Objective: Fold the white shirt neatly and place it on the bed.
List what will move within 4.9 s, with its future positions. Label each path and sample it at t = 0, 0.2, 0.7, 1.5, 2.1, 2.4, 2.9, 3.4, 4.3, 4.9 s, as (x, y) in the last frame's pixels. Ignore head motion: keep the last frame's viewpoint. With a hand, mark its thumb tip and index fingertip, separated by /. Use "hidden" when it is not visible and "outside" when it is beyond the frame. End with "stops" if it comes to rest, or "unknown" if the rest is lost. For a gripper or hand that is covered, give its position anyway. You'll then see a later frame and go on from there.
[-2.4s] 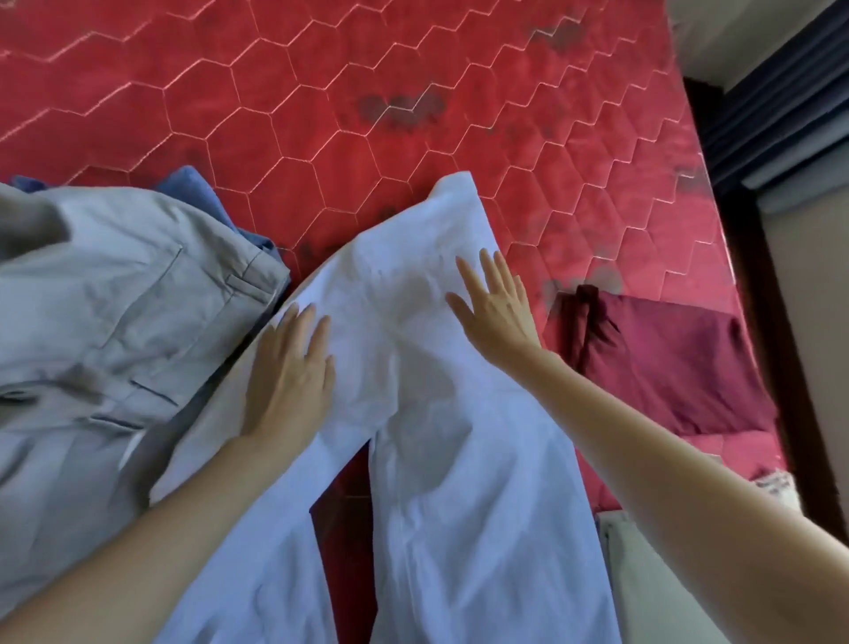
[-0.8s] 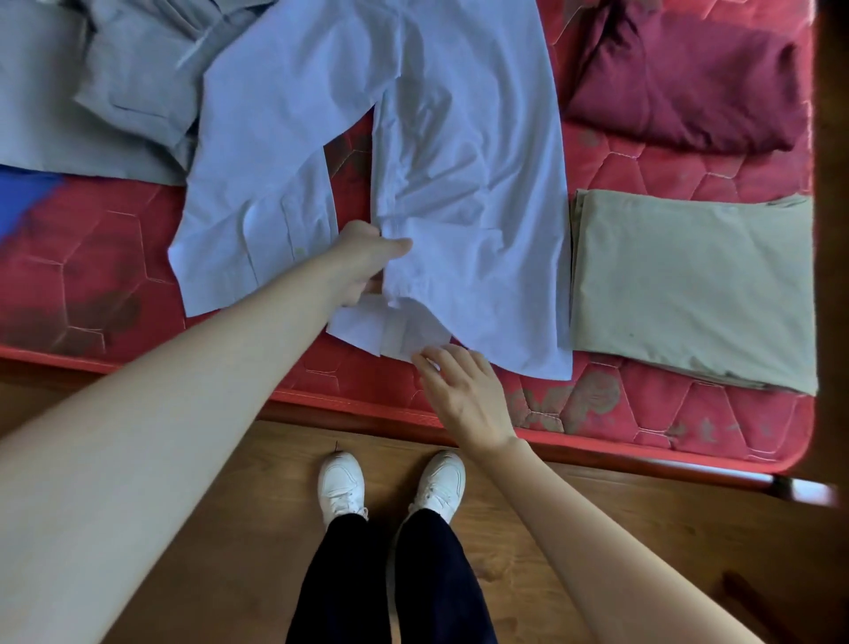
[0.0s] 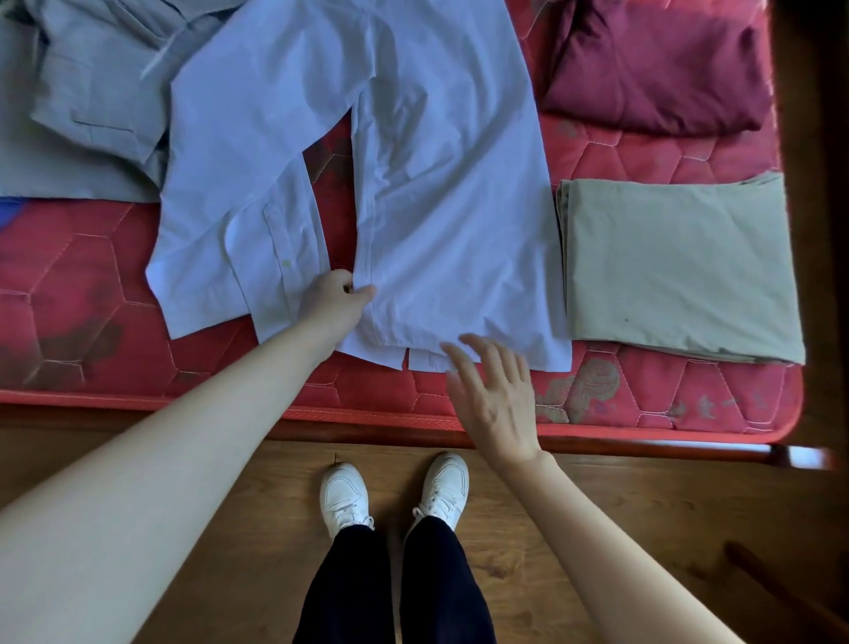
white long-sleeved shirt: (424, 139) (422, 140) (425, 148) (414, 158) (407, 167) (410, 179) (413, 181) (416, 189) (414, 198) (409, 189)
left hand: (371, 284)/(361, 302) (378, 300)/(379, 305) (376, 321)/(362, 341) (319, 318)/(313, 320) (333, 349)/(338, 335) (338, 374)/(342, 362) (375, 339)/(383, 306) (379, 363)/(368, 320) (388, 231)/(370, 193) (350, 131)/(331, 92)
right hand: (461, 366)/(452, 344) (476, 332)/(504, 307) (524, 341)/(549, 330) (511, 329)/(520, 320) (497, 377)/(494, 384) (513, 384)/(513, 388) (442, 331)/(448, 299) (474, 376)/(502, 340) (480, 260)/(495, 223) (474, 137)/(496, 105)

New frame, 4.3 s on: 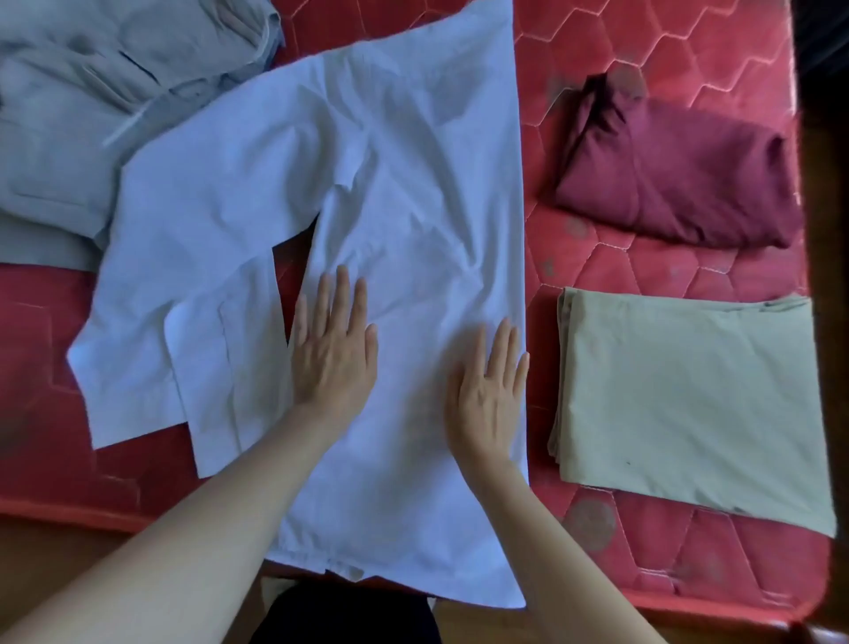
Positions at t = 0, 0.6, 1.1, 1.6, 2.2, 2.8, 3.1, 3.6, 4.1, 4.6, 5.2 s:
white long-sleeved shirt: (398, 292) (396, 276) (390, 258) (376, 241) (319, 220) (307, 205) (389, 241) (410, 263) (409, 260) (411, 262) (420, 253)
left hand: (365, 327)/(350, 283) (338, 209)/(322, 166) (365, 116)/(366, 81) (259, 187)/(272, 156) (134, 204)/(112, 167) (189, 143)/(166, 131) (382, 217)/(378, 200) (354, 261)/(352, 278) (317, 345)/(299, 323) (455, 457)/(462, 406) (401, 442)/(419, 416)
right hand: (466, 366)/(487, 327) (473, 227)/(500, 195) (432, 107)/(449, 76) (319, 183)/(336, 147) (132, 117)/(210, 139) (207, 94)/(202, 107) (445, 180)/(428, 171) (411, 247)/(444, 261) (372, 330)/(379, 340) (521, 313)/(533, 313) (492, 363)/(511, 390)

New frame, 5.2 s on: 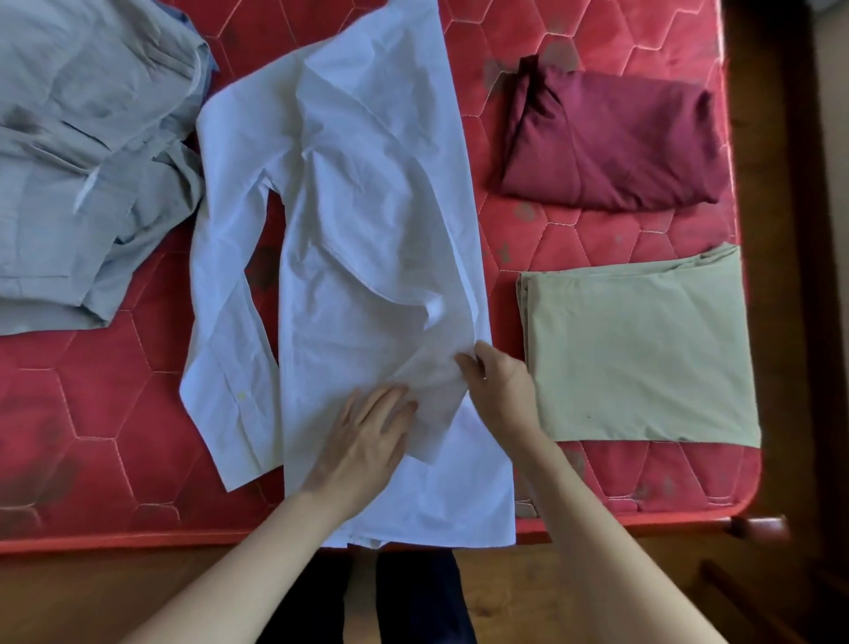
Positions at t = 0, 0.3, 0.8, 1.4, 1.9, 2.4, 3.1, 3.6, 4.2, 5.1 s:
white long-sleeved shirt: (385, 266) (390, 276) (384, 272) (383, 249) (382, 241) (381, 243) (376, 249) (382, 254) stops
left hand: (395, 433)/(407, 408) (391, 341)/(388, 306) (326, 202)/(329, 165) (314, 101)/(331, 68) (306, 60)/(309, 64) (303, 39)/(303, 59) (323, 182)/(313, 143) (329, 188)/(317, 146) (362, 195)/(365, 154) (364, 194)/(365, 156)
right hand: (462, 355)/(481, 377) (573, 316)/(582, 317) (385, 199)/(405, 160) (374, 155)/(397, 128) (323, 241)/(348, 202) (328, 223)/(315, 225) (418, 200)/(441, 207) (451, 212)/(462, 243) (491, 278)/(516, 284) (554, 334)/(569, 358)

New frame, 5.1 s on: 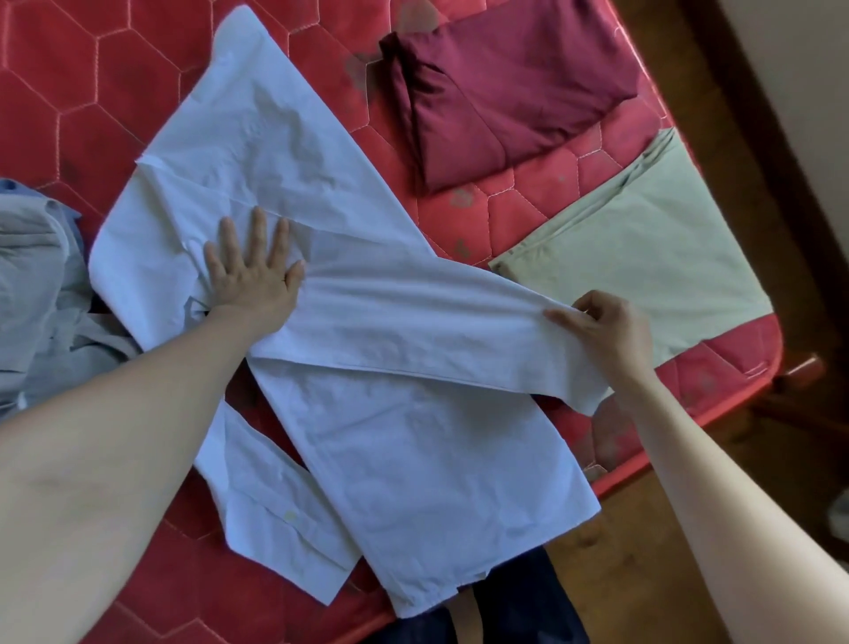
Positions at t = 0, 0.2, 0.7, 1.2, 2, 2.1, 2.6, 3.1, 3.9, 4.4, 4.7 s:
white long-sleeved shirt: (352, 319) (357, 317) (357, 321) (352, 327) (347, 354) (342, 359) (327, 430) (381, 348) (385, 350) (382, 339) (382, 340)
left hand: (298, 261)/(277, 221) (297, 262)/(278, 220) (295, 263)/(277, 221) (261, 302)/(236, 267) (189, 490)/(185, 492) (189, 495)/(176, 491) (246, 415)/(228, 354) (386, 337)/(360, 293) (345, 331)/(322, 290) (328, 329)/(305, 290) (285, 326)/(276, 284)
right hand: (547, 308)/(572, 323) (552, 302)/(570, 290) (352, 289)/(352, 249) (343, 311)/(337, 265) (260, 556)/(260, 481) (276, 542)/(259, 509) (344, 385)/(407, 398) (528, 306)/(540, 269) (526, 330)/(533, 330) (580, 293)/(593, 260) (514, 360)/(491, 319)

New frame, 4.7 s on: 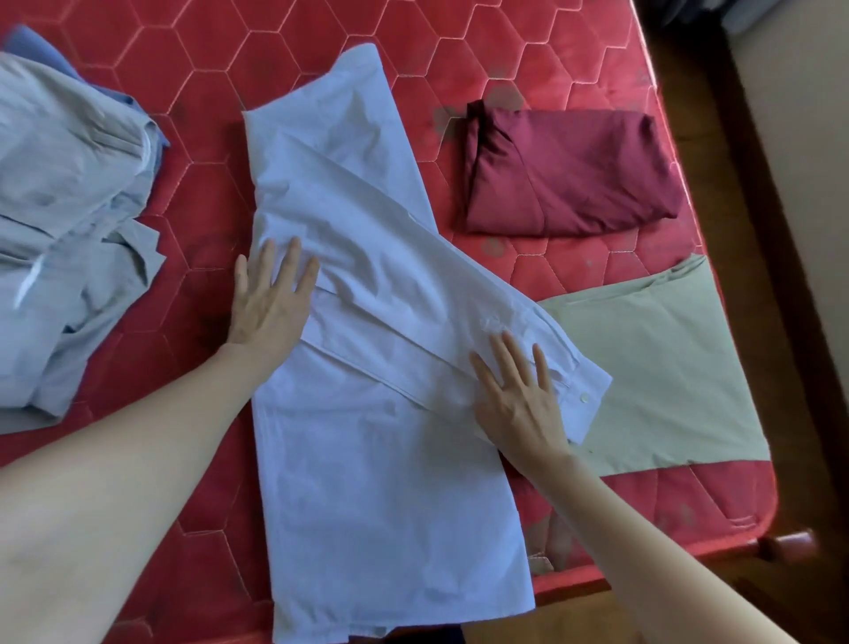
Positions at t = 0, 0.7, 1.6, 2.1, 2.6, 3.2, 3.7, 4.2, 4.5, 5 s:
white long-sleeved shirt: (374, 343) (358, 338) (366, 326) (364, 323) (366, 324) (361, 328) (367, 326) (365, 314) (360, 306) (360, 297)
left hand: (292, 297)/(301, 258) (216, 295)/(223, 270) (338, 352)/(340, 304) (300, 341)/(329, 321) (282, 328)/(310, 332) (228, 292)/(224, 248) (239, 286)/(250, 280) (253, 263)/(253, 292) (247, 270)/(234, 303) (285, 250)/(248, 219)
right hand: (492, 410)/(483, 362) (451, 401)/(426, 382) (550, 374)/(558, 376) (549, 385)/(561, 391) (554, 392)/(562, 386) (334, 253)/(342, 219) (271, 150)/(285, 156) (246, 144)/(254, 129) (230, 146)/(232, 139) (232, 184)/(216, 158)

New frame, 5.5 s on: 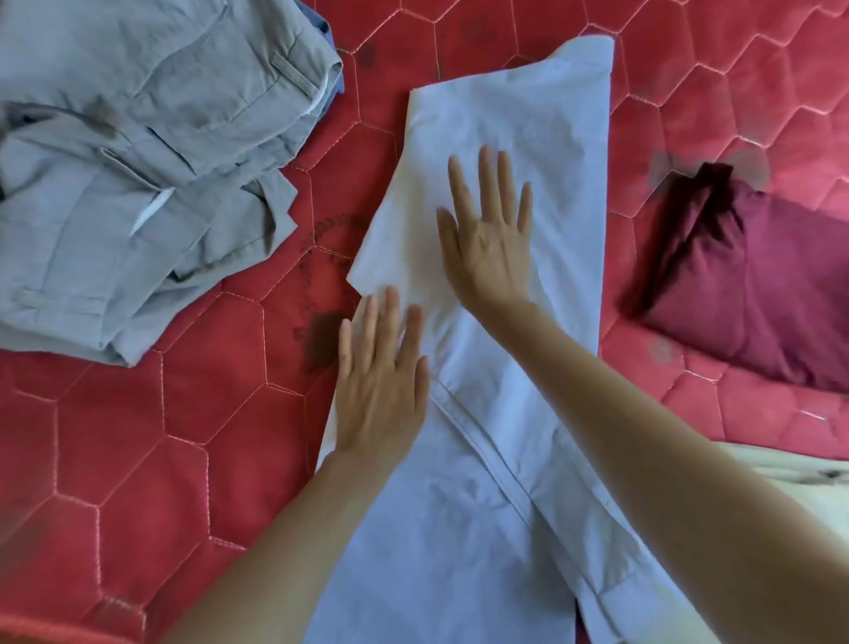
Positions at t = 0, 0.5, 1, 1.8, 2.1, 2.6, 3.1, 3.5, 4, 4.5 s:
white long-sleeved shirt: (478, 365) (469, 371) (476, 383) (474, 373) (474, 370) (477, 373) (478, 373) (481, 378) (478, 372) (465, 365)
left hand: (417, 355)/(407, 309) (395, 378)/(382, 323) (389, 385)/(359, 329) (372, 316)/(374, 307) (401, 327)/(383, 308) (387, 322)/(381, 320) (367, 287)/(367, 256) (434, 353)/(392, 271) (375, 300)/(389, 287) (322, 311)/(352, 278)
right hand: (445, 210)/(457, 164) (451, 427)/(462, 384) (509, 417)/(499, 391) (488, 393)/(471, 354) (505, 400)/(489, 376) (539, 420)/(530, 411) (440, 272)/(461, 225) (473, 192)/(499, 196) (462, 220)/(479, 190) (448, 182)/(454, 137)

